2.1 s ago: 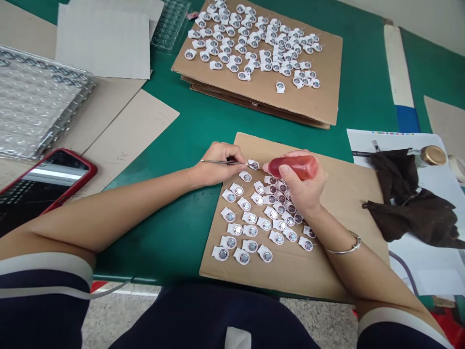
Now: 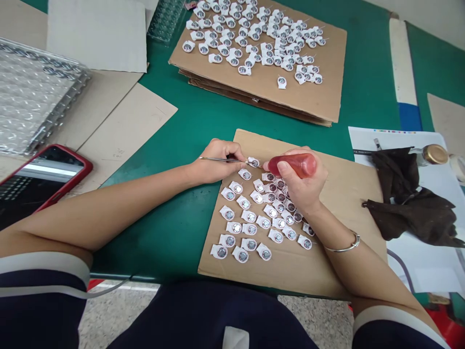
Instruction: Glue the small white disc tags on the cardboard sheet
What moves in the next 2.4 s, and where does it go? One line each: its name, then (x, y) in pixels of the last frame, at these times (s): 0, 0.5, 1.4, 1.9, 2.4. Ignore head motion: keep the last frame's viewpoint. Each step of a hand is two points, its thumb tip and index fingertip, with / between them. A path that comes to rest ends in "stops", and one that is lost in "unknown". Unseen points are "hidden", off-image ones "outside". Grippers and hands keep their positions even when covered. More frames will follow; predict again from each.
right hand: (278, 165)/(287, 157) (288, 161)/(293, 155) (283, 162)/(288, 155) (285, 160)/(290, 155) (288, 160)/(290, 155)

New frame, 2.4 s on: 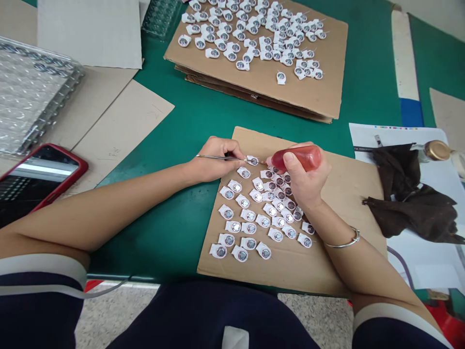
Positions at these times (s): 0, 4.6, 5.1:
thin metal tweezers: (220, 157) (203, 125) (203, 125)
left hand: (246, 164)/(241, 163) (250, 165)/(249, 158) (250, 167)/(249, 161)

